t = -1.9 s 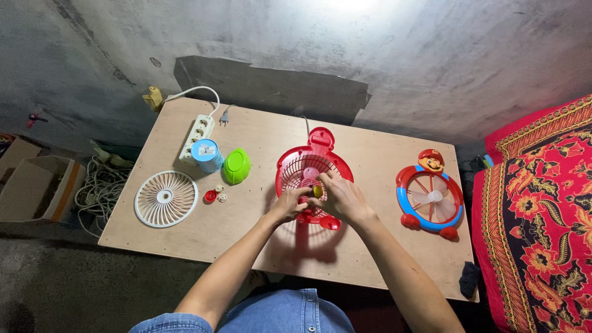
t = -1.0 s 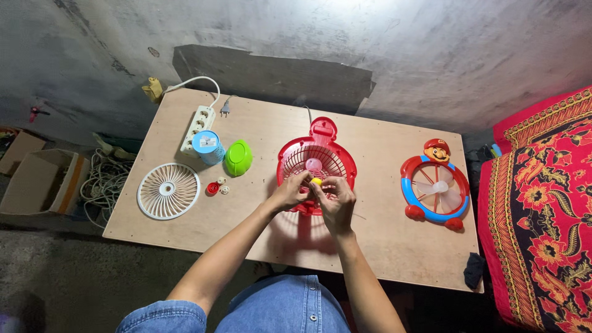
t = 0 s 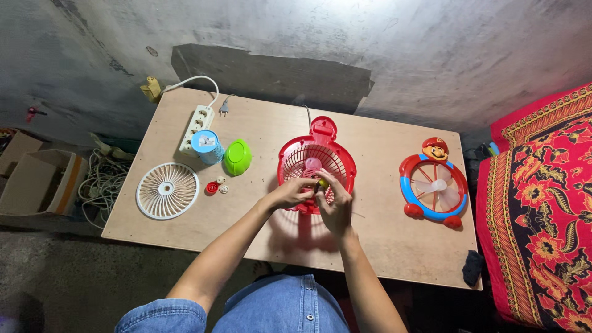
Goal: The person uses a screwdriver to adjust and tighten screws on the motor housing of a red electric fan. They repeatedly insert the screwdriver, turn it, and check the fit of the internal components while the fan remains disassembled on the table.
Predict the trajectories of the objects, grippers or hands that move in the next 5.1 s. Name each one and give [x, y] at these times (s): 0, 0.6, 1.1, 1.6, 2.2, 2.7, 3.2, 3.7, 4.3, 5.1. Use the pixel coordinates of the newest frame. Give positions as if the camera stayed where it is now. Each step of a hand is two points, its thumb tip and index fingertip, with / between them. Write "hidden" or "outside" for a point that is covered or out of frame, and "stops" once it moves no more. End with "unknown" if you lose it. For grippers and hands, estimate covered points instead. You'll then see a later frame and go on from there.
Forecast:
left hand: [314, 194]/[321, 186] [313, 197]/[321, 178] [315, 197]/[320, 172] [317, 190]/[314, 179] [316, 194]/[312, 181] [314, 195]/[311, 182] [314, 193]/[317, 183] [313, 197]/[323, 177] [311, 193]/[322, 181] [314, 194]/[314, 180]
right hand: [320, 190]/[320, 172] [319, 189]/[322, 168] [318, 181]/[322, 170] [312, 180]/[323, 177] [311, 181]/[322, 178] [312, 184]/[324, 176] [316, 185]/[321, 168] [313, 188]/[313, 176] [313, 189]/[310, 173] [311, 181]/[322, 174]

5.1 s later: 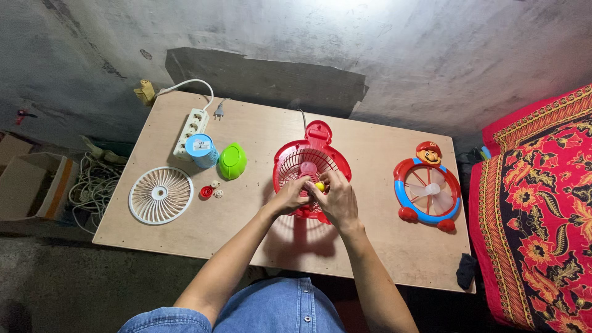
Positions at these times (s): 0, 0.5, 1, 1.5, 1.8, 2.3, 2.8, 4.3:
right hand: [310, 185]/[321, 178] [308, 190]/[316, 170] [309, 197]/[308, 179] [309, 194]/[308, 178] [308, 186]/[318, 171] [310, 198]/[308, 175] [314, 194]/[310, 177] [312, 186]/[322, 180]

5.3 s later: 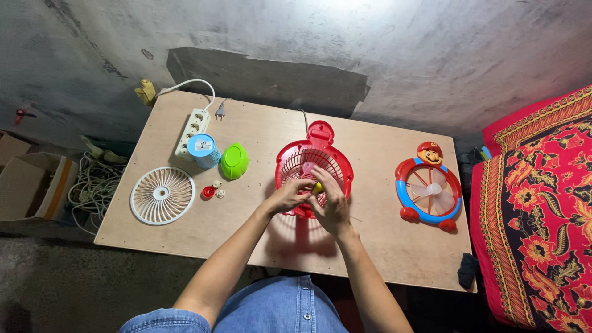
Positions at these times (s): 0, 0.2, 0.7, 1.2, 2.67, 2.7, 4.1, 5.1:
right hand: [311, 195]/[314, 172] [312, 185]/[325, 178] [311, 184]/[323, 169] [314, 193]/[311, 175] [309, 186]/[321, 179] [309, 186]/[321, 180] [313, 190]/[315, 176] [313, 182]/[322, 177]

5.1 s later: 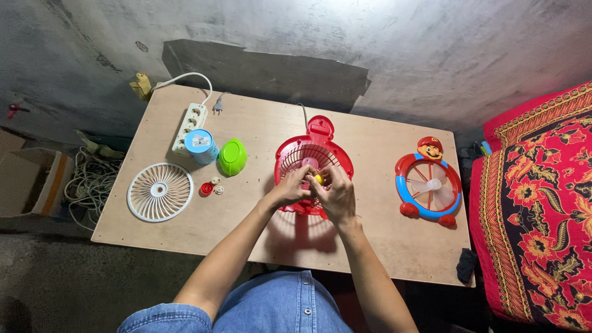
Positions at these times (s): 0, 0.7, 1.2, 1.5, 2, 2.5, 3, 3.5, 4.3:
right hand: [311, 179]/[321, 174] [312, 178]/[322, 175] [311, 179]/[326, 171] [316, 187]/[313, 171] [314, 183]/[320, 173] [315, 180]/[326, 178] [307, 194]/[309, 168] [317, 190]/[310, 172] [309, 191]/[310, 168]

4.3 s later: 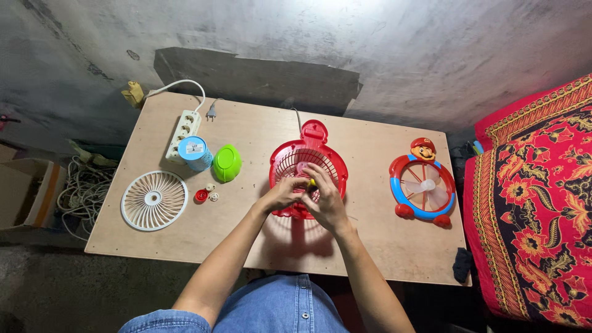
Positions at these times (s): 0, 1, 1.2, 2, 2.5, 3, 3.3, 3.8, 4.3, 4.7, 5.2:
right hand: [305, 194]/[306, 171] [308, 185]/[309, 172] [308, 192]/[308, 170] [307, 184]/[317, 180] [302, 187]/[316, 174] [308, 190]/[312, 170] [306, 182]/[312, 171] [306, 181]/[318, 175] [305, 186]/[317, 168] [309, 193]/[310, 166] [312, 190]/[310, 176]

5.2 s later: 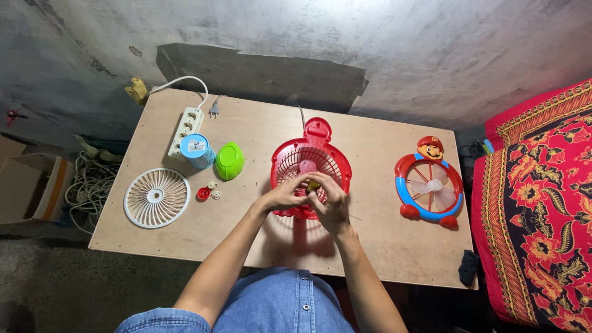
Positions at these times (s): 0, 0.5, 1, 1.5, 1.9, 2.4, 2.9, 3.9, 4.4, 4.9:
yellow and black screwdriver: [314, 186] [317, 184] [319, 187] [319, 190] [316, 185] [312, 186] [314, 185] [319, 186] [322, 189] [329, 182]
right hand: [312, 191]/[311, 176] [311, 186]/[314, 175] [306, 184]/[312, 175] [309, 184]/[322, 184] [311, 190]/[316, 167] [308, 195]/[309, 169] [311, 192]/[311, 172] [311, 184]/[324, 179] [311, 187]/[329, 174] [322, 183]/[326, 170]

